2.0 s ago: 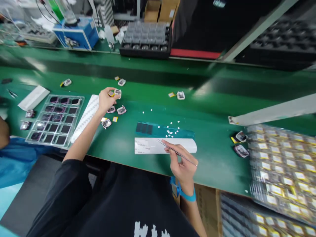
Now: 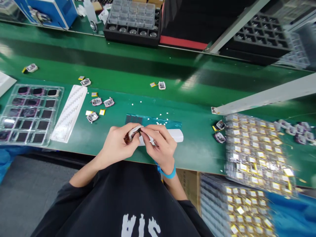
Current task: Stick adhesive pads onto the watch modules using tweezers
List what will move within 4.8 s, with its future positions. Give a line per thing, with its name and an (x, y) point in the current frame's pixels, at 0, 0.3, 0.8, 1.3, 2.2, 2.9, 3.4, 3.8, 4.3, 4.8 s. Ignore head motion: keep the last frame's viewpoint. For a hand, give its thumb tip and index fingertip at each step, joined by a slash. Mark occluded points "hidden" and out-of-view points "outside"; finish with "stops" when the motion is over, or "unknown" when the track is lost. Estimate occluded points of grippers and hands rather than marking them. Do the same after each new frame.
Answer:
metal tweezers: (152, 141) (145, 144) (152, 136) (152, 141) (145, 141) (140, 149) (154, 139) (159, 136) (155, 137) (158, 139)
white watch module with battery: (134, 133) (133, 133) (135, 133) (134, 135) (133, 135) (134, 140) (135, 147) (129, 140) (127, 137) (128, 137)
left hand: (138, 134)/(144, 131) (137, 134)/(143, 132) (141, 131)/(143, 134) (142, 132)/(143, 133) (136, 136)/(136, 130) (137, 139)/(135, 138) (138, 146)/(138, 140) (131, 139)/(133, 139) (130, 137)/(132, 136) (130, 137)/(132, 135)
right hand: (145, 133)/(138, 129) (148, 134)/(137, 131) (147, 130)/(143, 129) (148, 131)/(140, 126) (150, 133)/(138, 128) (148, 140)/(137, 133) (137, 141)/(136, 142) (164, 128)/(150, 134) (152, 134)/(146, 142) (155, 135)/(147, 139)

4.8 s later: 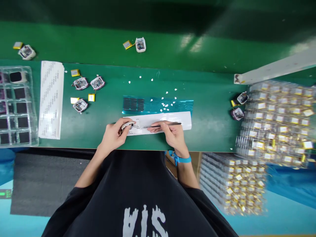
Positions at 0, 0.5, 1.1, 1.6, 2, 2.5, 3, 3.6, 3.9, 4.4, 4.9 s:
metal tweezers: (164, 125) (163, 126) (161, 123) (161, 124) (162, 125) (163, 105) (159, 104) (168, 128) (155, 140) (151, 142) (146, 146)
white watch module with battery: (127, 126) (139, 137) (136, 135) (137, 137) (138, 137) (142, 114) (141, 114) (133, 117) (126, 115) (129, 118) (130, 118)
left hand: (130, 126)/(131, 122) (145, 139)/(147, 123) (145, 138)/(147, 123) (145, 139)/(148, 125) (141, 134)/(148, 125) (136, 114)/(142, 110) (134, 116)/(143, 112) (133, 110)/(132, 113) (130, 109)/(125, 111) (134, 113)/(128, 116) (133, 112)/(129, 112)
right hand: (160, 121)/(150, 126) (159, 122)/(147, 127) (154, 120)/(144, 126) (156, 121)/(146, 127) (154, 125)/(146, 129) (155, 103)/(148, 101) (154, 101)/(145, 97) (159, 120)/(158, 116) (148, 133)/(140, 129) (144, 135)/(134, 131) (138, 137)/(132, 134)

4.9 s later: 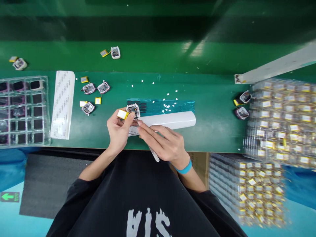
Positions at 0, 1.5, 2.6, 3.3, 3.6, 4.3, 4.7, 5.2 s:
metal tweezers: (149, 143) (184, 134) (153, 134) (155, 127) (153, 135) (151, 133) (146, 133) (159, 122)
white watch module with battery: (133, 111) (56, 55) stops
white watch module with battery: (115, 53) (107, 62) (130, 123) (131, 128) (133, 132) (134, 130) (137, 128) (138, 134)
left hand: (136, 112)/(133, 112) (113, 56)/(109, 53) (138, 118)/(135, 110) (138, 126)/(139, 121) (143, 129)/(144, 125) (141, 127)/(138, 123) (141, 124)/(141, 123) (140, 128)/(141, 127)
right hand: (142, 135)/(135, 132) (179, 130)/(166, 123) (142, 123)/(139, 119) (147, 120)/(141, 121) (154, 125)/(141, 123) (159, 123)/(145, 121) (154, 124)/(140, 116) (141, 127)/(138, 126)

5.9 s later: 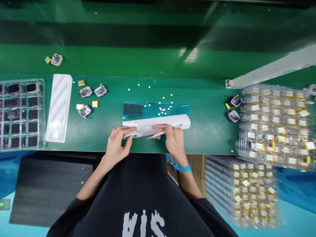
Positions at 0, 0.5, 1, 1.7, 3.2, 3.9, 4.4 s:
metal tweezers: (162, 133) (158, 133) (164, 130) (162, 131) (157, 110) (156, 110) (159, 108)
white watch module with battery: (130, 134) (133, 134) (129, 131) (136, 136) (136, 121) (135, 114) (135, 114)
white adhesive pad backing sheet: (156, 126) (163, 125) stops
left hand: (131, 135)/(133, 133) (133, 136)/(135, 134) (131, 130)/(133, 126) (143, 142)/(144, 130) (135, 120)/(139, 119) (134, 113)/(139, 114) (136, 117)/(141, 118)
right hand: (165, 123)/(151, 130) (153, 131)/(150, 134) (160, 127)/(156, 129) (154, 127)/(148, 131) (150, 110)/(145, 108) (150, 109)/(144, 107) (155, 106)/(147, 99)

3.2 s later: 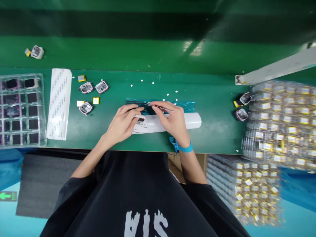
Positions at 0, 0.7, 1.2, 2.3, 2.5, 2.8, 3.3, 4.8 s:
metal tweezers: (161, 108) (160, 108) (164, 105) (148, 144) (150, 143) (152, 146) (154, 146) (149, 118)
white watch module with battery: (140, 120) (138, 112) (139, 113) (124, 117) (126, 119) (127, 121) (130, 120) (88, 53)
purple-edged watch module: (102, 87) (102, 87) (102, 87) (102, 87) (102, 87) (102, 87) (102, 87) (123, 110)
left hand: (138, 118)/(142, 117) (137, 111)/(141, 112) (139, 115)/(144, 117) (128, 113)/(119, 119) (131, 115)/(121, 123) (134, 116)/(124, 125) (135, 116)/(129, 118) (126, 110)/(131, 102)
right hand: (154, 108)/(148, 106) (153, 107)/(147, 105) (159, 104)/(151, 97) (142, 134)/(132, 135) (145, 135)/(136, 135) (145, 138)/(133, 139) (147, 138)/(136, 134) (134, 118)/(135, 103)

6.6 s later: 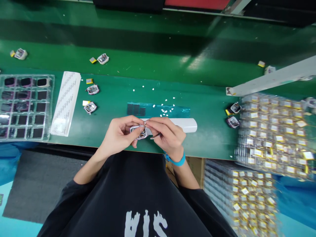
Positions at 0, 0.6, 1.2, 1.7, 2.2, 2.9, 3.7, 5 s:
metal tweezers: (156, 136) (154, 137) (160, 114) (151, 133) (144, 140) (161, 124) (166, 121) (161, 126)
left hand: (146, 128)/(145, 127) (143, 128)/(146, 125) (143, 129)/(146, 123) (144, 131)/(142, 126) (142, 130)/(141, 128) (141, 131)/(139, 131) (138, 129)/(140, 126) (146, 137)/(148, 124)
right hand: (151, 124)/(144, 123) (151, 125)/(144, 122) (166, 111)/(155, 101) (157, 122)/(145, 122) (153, 129)/(143, 124) (139, 127)/(141, 128) (159, 116)/(154, 124) (159, 121)/(152, 127)

